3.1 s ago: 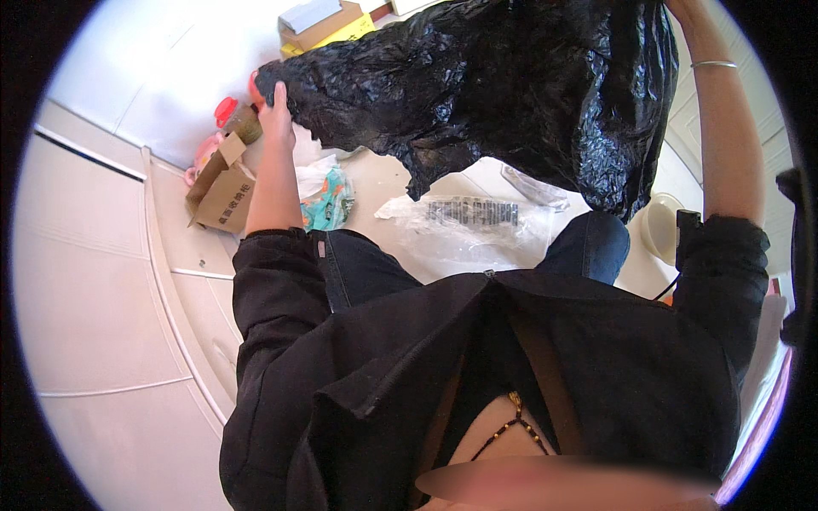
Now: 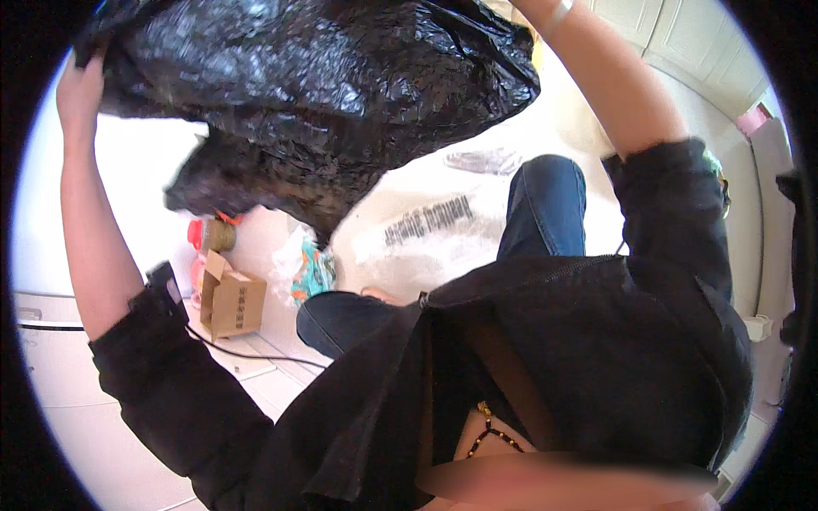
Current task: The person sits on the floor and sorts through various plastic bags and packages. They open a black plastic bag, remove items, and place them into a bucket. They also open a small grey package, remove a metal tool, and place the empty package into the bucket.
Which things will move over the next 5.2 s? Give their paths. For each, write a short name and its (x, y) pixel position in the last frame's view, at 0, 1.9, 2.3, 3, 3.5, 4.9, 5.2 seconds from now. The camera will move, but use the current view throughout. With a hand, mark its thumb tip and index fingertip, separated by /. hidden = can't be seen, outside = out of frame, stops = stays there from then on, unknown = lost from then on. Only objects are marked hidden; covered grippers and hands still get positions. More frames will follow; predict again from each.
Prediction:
large black plastic bag: (307, 96) (289, 111) (280, 136) (269, 147) (262, 156) (346, 113) (344, 106)
left hand: (93, 52)/(83, 54) (104, 73)/(102, 80) unknown
right hand: outside outside (459, 73)/(442, 85) (509, 29)/(508, 31) (392, 99)/(388, 110) outside (524, 27)/(508, 10)

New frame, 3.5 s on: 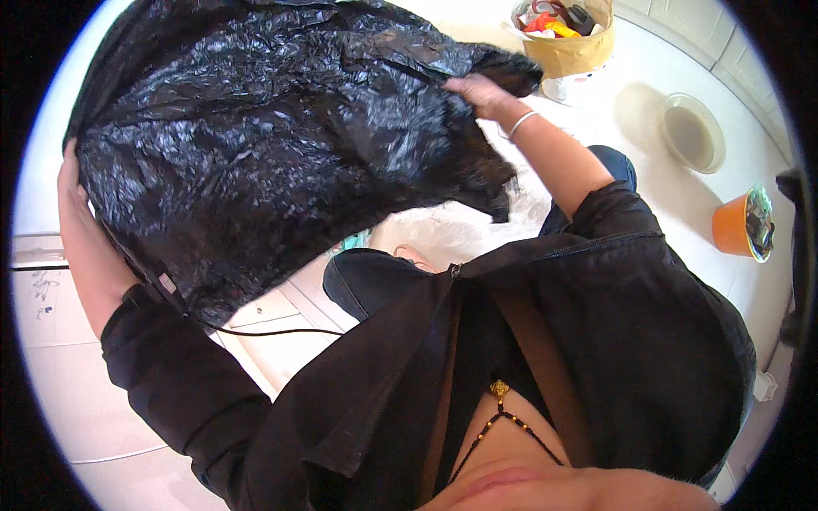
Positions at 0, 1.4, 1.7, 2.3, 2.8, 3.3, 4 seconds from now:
large black plastic bag: (281, 147) (376, 103) (367, 105) (398, 222) (365, 240) (446, 219) (407, 228)
left hand: (81, 138)/(93, 143) (198, 167)/(197, 153) (197, 211)/(196, 211) (238, 315)/(242, 309) (251, 318)/(253, 309) (246, 332)/(230, 293) (282, 279)/(305, 278)
right hand: (439, 81)/(435, 89) outside (622, 31)/outside (673, 193)/(663, 186) (680, 140)/(669, 139) (707, 191)/(699, 172) (672, 84)/(669, 99)

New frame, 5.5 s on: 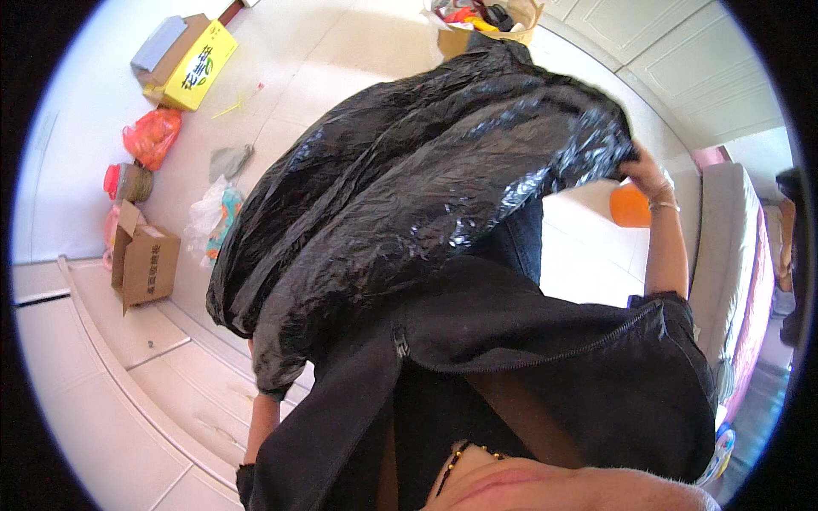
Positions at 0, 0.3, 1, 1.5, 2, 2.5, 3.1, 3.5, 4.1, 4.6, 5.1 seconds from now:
large black plastic bag: (409, 192) (415, 201) (416, 213) (388, 216) (390, 225) (389, 227) (386, 213) (339, 78) (246, 68) (316, 39) (270, 82)
left hand: (282, 349)/(272, 330) (214, 344)/(214, 332) (173, 341)/(174, 320) (170, 284)/(162, 293) (228, 275)/(234, 269) (218, 284)/(232, 279) (321, 246)/(327, 205) (195, 59)/(232, 36) (144, 61)/outside (283, 112)/(209, 89) (244, 99)/(259, 80)
right hand: (622, 167)/(612, 138) (604, 203)/(603, 174) (630, 161)/(627, 148) (582, 162)/(583, 153) (547, 207)/(542, 202) (436, 277)/(386, 207) (469, 220)/(437, 161) (353, 77)/outside (277, 108)/outside (374, 2)/outside (310, 111)/(326, 61)

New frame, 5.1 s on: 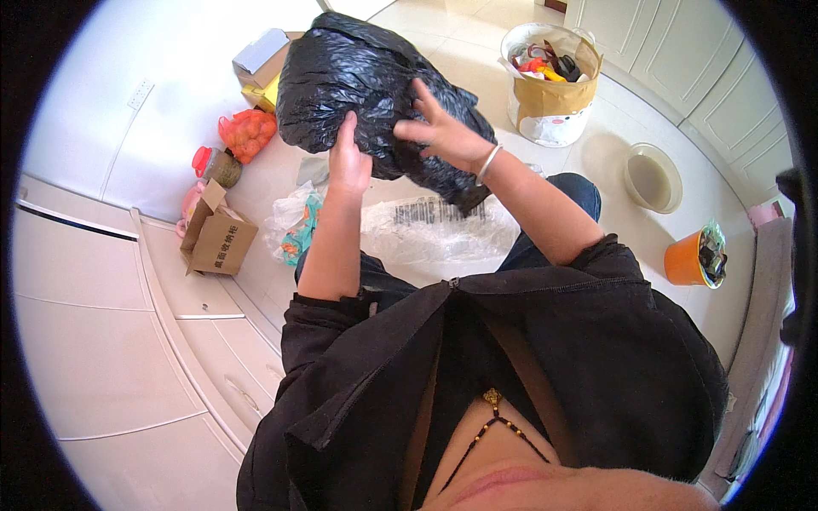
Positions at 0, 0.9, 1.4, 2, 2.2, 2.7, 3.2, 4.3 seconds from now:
large black plastic bag: (371, 102) (440, 170) (435, 127) (457, 135) (452, 132) (427, 134) (451, 127) (448, 129)
left hand: (349, 111)/(361, 100) (421, 200)/(429, 176) (395, 161)/(384, 150) (428, 173)/(431, 147) (458, 192)/(462, 173) (437, 148)/(439, 146) (471, 188)/(444, 136) (452, 148)/(441, 127)
right hand: (400, 129)/(415, 94) (443, 156)/(428, 160) (446, 140)/(428, 142) (453, 126)/(433, 135) (481, 113)/(448, 122) (474, 123)/(436, 137) (480, 128)/(444, 133) (464, 126)/(460, 109)

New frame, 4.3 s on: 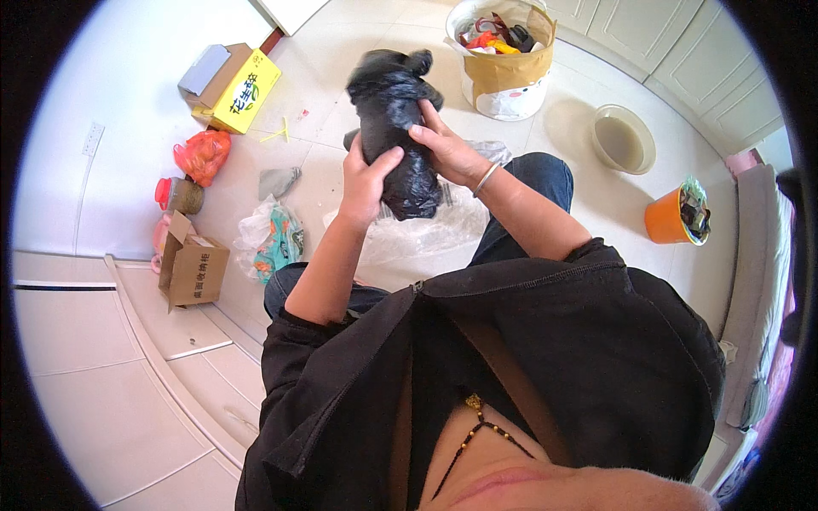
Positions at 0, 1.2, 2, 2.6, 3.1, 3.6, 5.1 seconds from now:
large black plastic bag: (394, 128) outside (460, 39) (492, 77) (490, 69) (479, 79) hidden
left hand: (400, 149)/(386, 127) (450, 15)/(442, 6) (464, 65)/(465, 64) (479, 54)/(479, 35) (466, 68)/(468, 52) (461, 72)/(460, 73) (337, 182)/(334, 188)
right hand: (409, 124)/(405, 103) outside (461, 36)/(462, 39) (489, 70)/(476, 63) (465, 41)/(474, 56) (476, 78)/(462, 73) (491, 36)/(486, 33)

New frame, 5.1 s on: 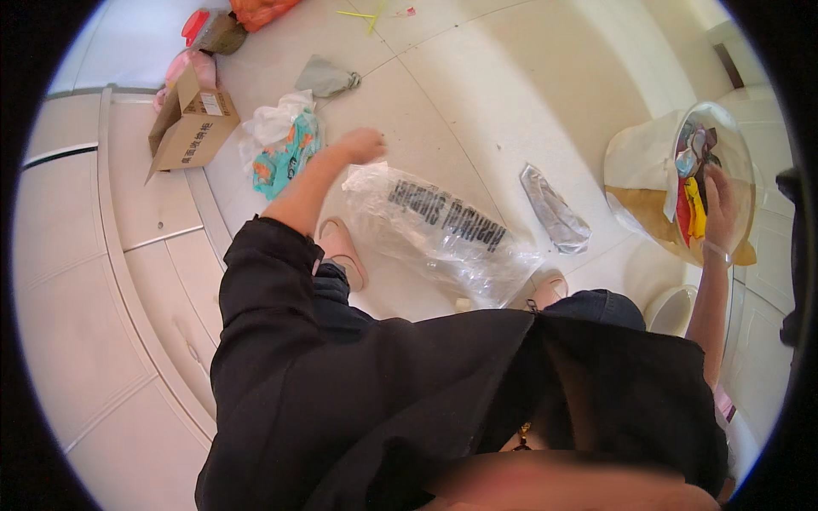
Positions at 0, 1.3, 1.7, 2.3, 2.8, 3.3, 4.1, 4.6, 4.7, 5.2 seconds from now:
small grey tied package: (326, 78) (326, 77) (390, 93) (409, 101) (418, 124) (483, 307) (487, 288) (481, 315) (480, 301) (466, 303)
left hand: (387, 149)/(382, 149) (339, 86)/(339, 84) (335, 85)/(335, 85) (378, 80)/(369, 74) (430, 61)/(439, 54) (485, 237)/(502, 214) (480, 274)/(481, 263) (472, 297)/(476, 296) (471, 298)/(478, 294) (462, 281)/(469, 282)
right hand: (703, 182)/(701, 167) (514, 285)/(518, 275) (507, 290)/(512, 276) (501, 292)/(507, 276) (497, 268)/(535, 243) (484, 295)/(490, 272) (490, 277)/(520, 254) (533, 287)/(528, 270) (525, 287)/(523, 265) (487, 291)/(491, 265)

